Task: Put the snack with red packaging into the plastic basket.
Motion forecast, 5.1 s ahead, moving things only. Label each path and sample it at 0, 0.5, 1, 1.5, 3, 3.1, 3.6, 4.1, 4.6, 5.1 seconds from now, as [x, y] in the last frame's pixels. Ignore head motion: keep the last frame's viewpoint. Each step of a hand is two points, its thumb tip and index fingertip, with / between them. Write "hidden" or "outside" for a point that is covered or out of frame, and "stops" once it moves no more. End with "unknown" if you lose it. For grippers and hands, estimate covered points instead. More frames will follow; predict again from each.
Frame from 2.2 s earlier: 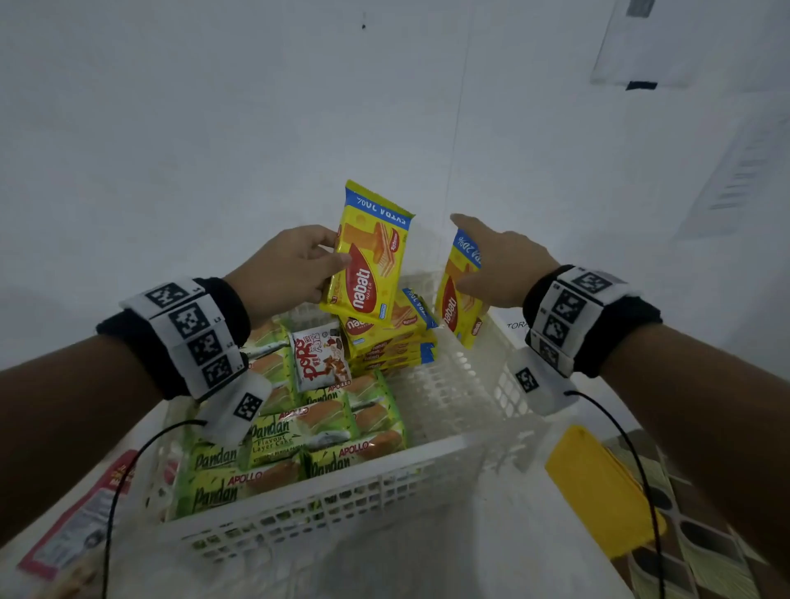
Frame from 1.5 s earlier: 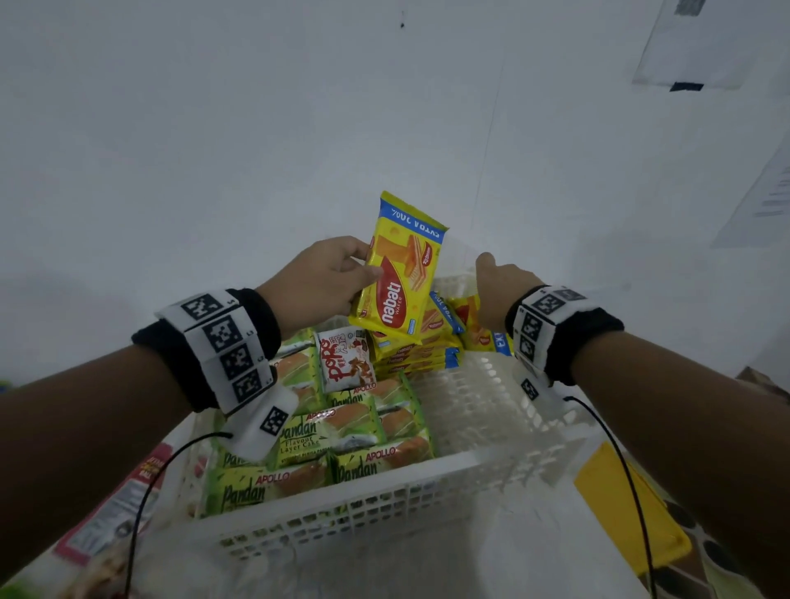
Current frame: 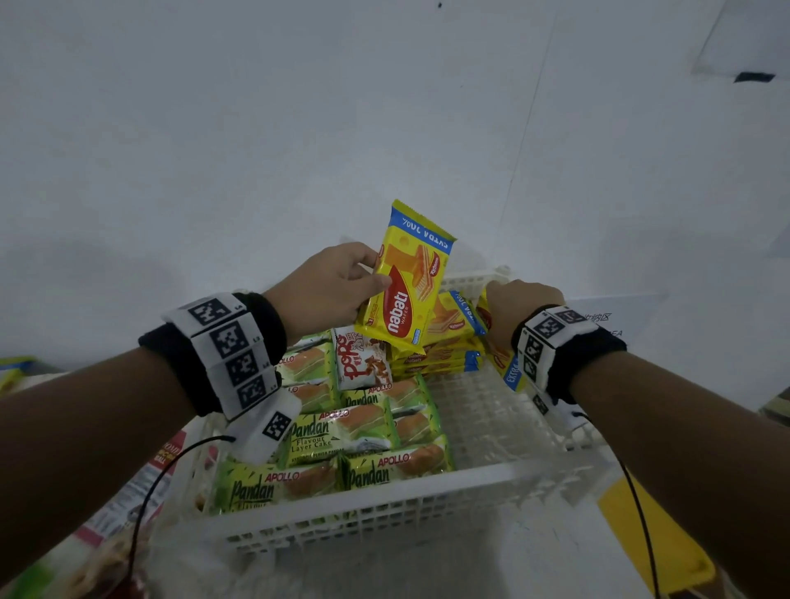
yellow Nabati wafer pack: [499, 347] hidden hidden hidden [522, 369] stops
yellow Nabati wafer pack: [409, 277] [400, 270] [384, 270] [388, 273] [422, 332] [423, 307] [483, 344] [493, 411] [477, 409] [472, 409]
left hand: [390, 270]/[388, 277] [382, 267]/[379, 273] [368, 266]/[366, 272] [369, 269]/[368, 273] [412, 274]/[376, 232] [400, 269]/[368, 239] [433, 325]/[404, 233] [437, 519]/[468, 460] [424, 491]/[451, 453] [426, 494]/[452, 453]
right hand: [498, 319]/[502, 308] [453, 345]/[440, 301] [436, 345]/[422, 306] [426, 346]/[424, 303] [410, 291]/[417, 276] [422, 282]/[435, 272] [459, 281]/[454, 252] [470, 341]/[462, 322] [486, 355]/[472, 347] [474, 365]/[453, 353]

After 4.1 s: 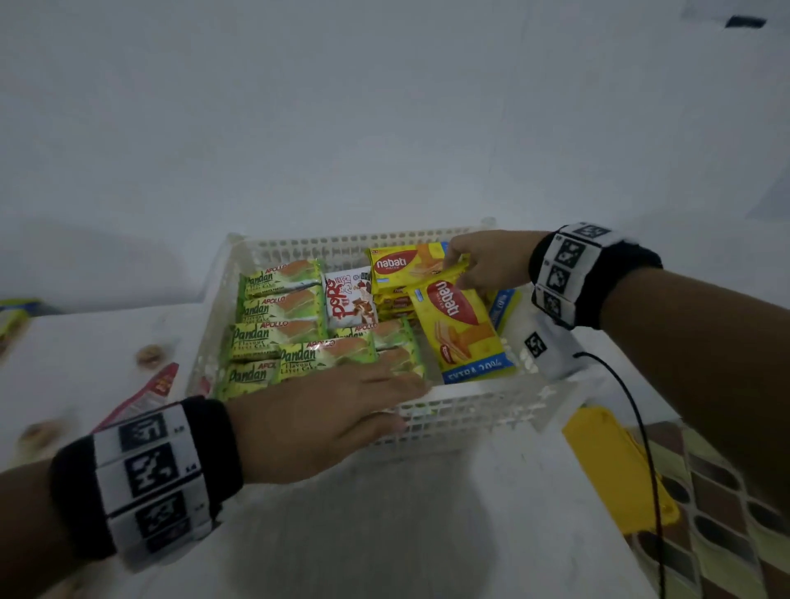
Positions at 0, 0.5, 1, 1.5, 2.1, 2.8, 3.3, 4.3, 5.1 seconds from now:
yellow Nabati wafer pack: [460, 327] [450, 334] [446, 335] [460, 331] [450, 354] [451, 353] hidden hidden hidden
left hand: [405, 415]/[438, 373] [397, 396]/[424, 369] [398, 397]/[425, 370] [400, 397]/[424, 372] [398, 400]/[424, 371] [373, 347]/[388, 339] [19, 355]/[19, 338] outside outside
right hand: [450, 281]/[444, 265] [467, 297]/[454, 291] [455, 308]/[437, 297] [460, 292]/[442, 287] [442, 342]/[430, 331] [372, 257]/[388, 262] [104, 268]/[156, 260] outside outside

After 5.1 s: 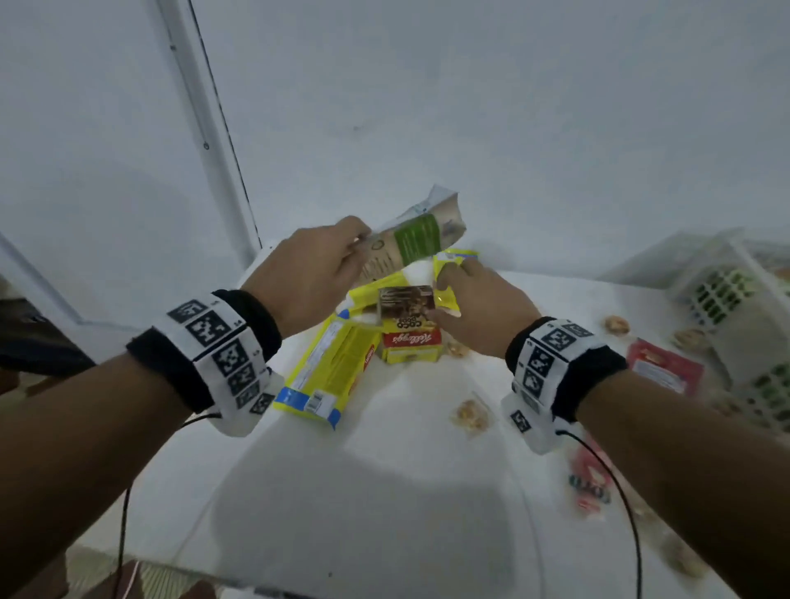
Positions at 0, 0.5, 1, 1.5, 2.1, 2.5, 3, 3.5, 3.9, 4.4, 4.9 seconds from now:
yellow Nabati wafer pack: [328, 368] [328, 368] [328, 368] [348, 365] [340, 308] [343, 313] [256, 264] [231, 256] [240, 233] [345, 248] [420, 296]
yellow Nabati wafer pack: [305, 276] [305, 276] [305, 276] [305, 276] [305, 276] [305, 276] [305, 276] [303, 279] [320, 249] [441, 284] [487, 354]
jackfruit chips pouch: [409, 238] [447, 266] [482, 250] [555, 330] [516, 327] stops
left hand: [363, 246]/[366, 244] [408, 259]/[408, 259] [406, 283]/[402, 231] [373, 391]/[339, 327] [322, 298]/[328, 300] [321, 302]/[323, 294] [232, 258]/[234, 247] [208, 248]/[210, 240] [214, 226]/[216, 220] [322, 234]/[325, 227] [398, 282]/[399, 272]
right hand: [429, 315]/[441, 288] [479, 256]/[481, 250] [524, 274]/[500, 245] [454, 318]/[478, 307] [362, 313]/[387, 276] [372, 304]/[381, 290] [332, 312]/[331, 295] [315, 307]/[303, 291] [336, 241]/[338, 235] [470, 241]/[476, 245] [500, 334]/[512, 316]

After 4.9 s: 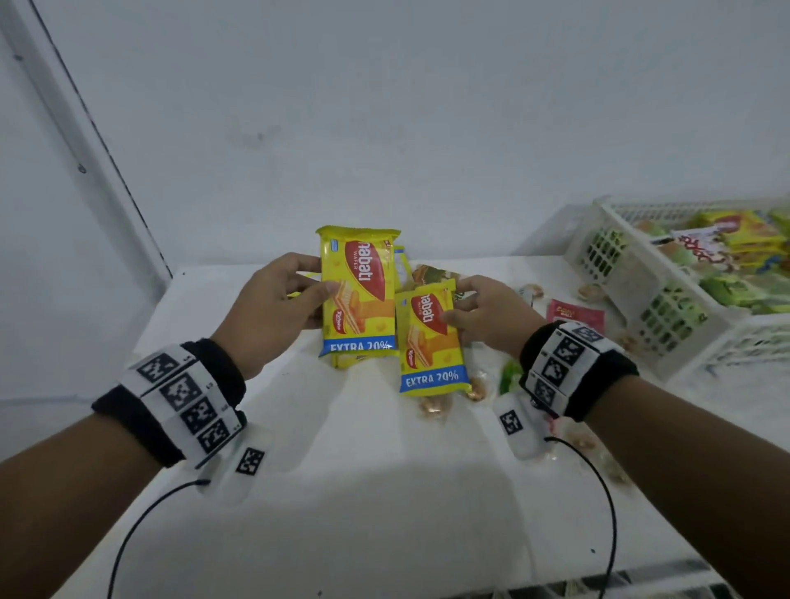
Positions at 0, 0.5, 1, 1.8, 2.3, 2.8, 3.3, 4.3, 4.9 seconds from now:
yellow Nabati wafer pack: [359, 291] [517, 253] outside outside outside outside outside outside outside
yellow Nabati wafer pack: [431, 337] [587, 269] outside outside outside outside outside outside outside
left hand: [334, 282]/[333, 273] [471, 241]/[462, 236] [756, 209]/[726, 207] outside outside outside outside outside outside/[788, 178]
right hand: [438, 317]/[446, 298] [602, 244]/[601, 237] outside outside outside outside outside outside/[775, 271] outside

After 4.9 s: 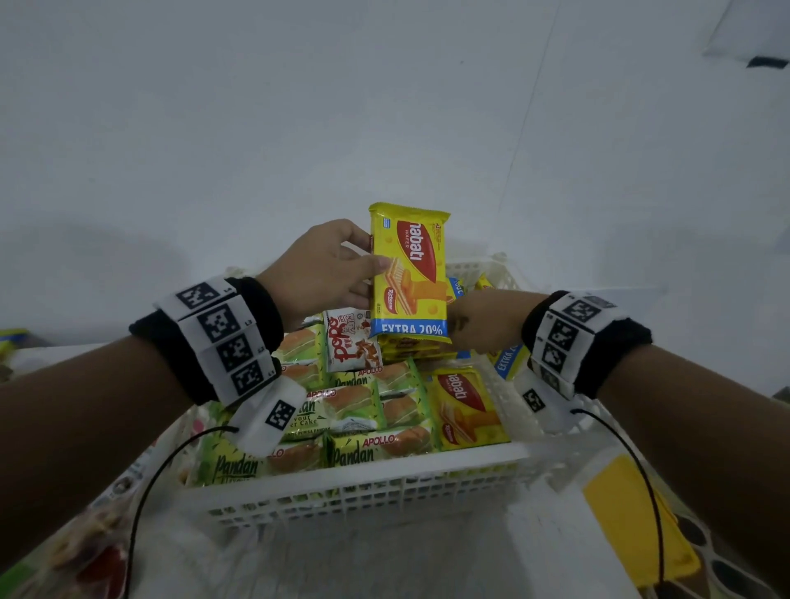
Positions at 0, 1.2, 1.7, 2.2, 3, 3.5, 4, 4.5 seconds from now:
yellow Nabati wafer pack: [409, 272] [464, 327] [470, 384] [467, 405] [472, 417] [472, 417] hidden hidden
jackfruit chips pouch: hidden hidden [8, 426] [8, 426] [8, 426] [8, 426] [8, 426] outside
left hand: [387, 258]/[375, 256] [456, 396]/[467, 322] [412, 497]/[447, 456] [397, 482]/[435, 446] [413, 479]/[448, 443] [274, 466]/[276, 465] outside outside
right hand: [440, 337]/[457, 344] [461, 270]/[455, 268] [459, 328]/[453, 323] [452, 382]/[463, 361] [408, 267]/[417, 277] [259, 256]/[245, 257] outside outside

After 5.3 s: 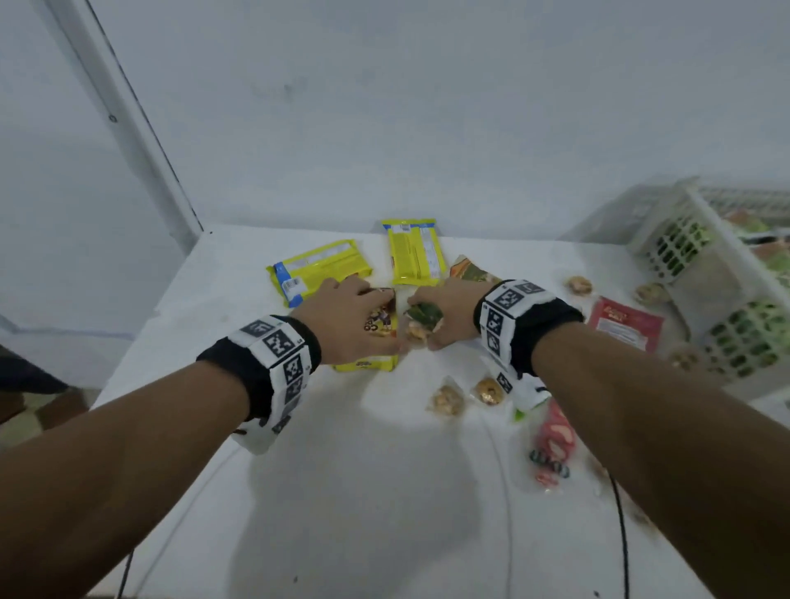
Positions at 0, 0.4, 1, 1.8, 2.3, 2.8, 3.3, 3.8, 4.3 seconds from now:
yellow Nabati wafer pack: [320, 269] [320, 269] [337, 267] [320, 241] [309, 237] [322, 208] [439, 184] [732, 201] outside
yellow Nabati wafer pack: [415, 251] [415, 251] [415, 251] [405, 238] [397, 228] [414, 215] [553, 194] outside outside
jackfruit chips pouch: [451, 303] [460, 300] [444, 281] stops
Kellogg's Coco Pops box: [374, 329] [361, 346] [359, 341] [359, 341] [359, 341] [359, 341] [359, 341] [359, 341] hidden
left hand: [407, 347]/[393, 296] [402, 322]/[391, 307] [354, 280]/[335, 244] [324, 226]/[317, 241] [301, 206]/[298, 228] [310, 173]/[311, 193] [430, 141]/[426, 159] [737, 146]/[718, 167] outside
right hand: [429, 348]/[417, 298] [425, 348]/[416, 303] [410, 234]/[415, 227] [392, 259]/[416, 230] [399, 251]/[413, 230] [421, 189]/[431, 182] [588, 175]/[582, 170] outside outside

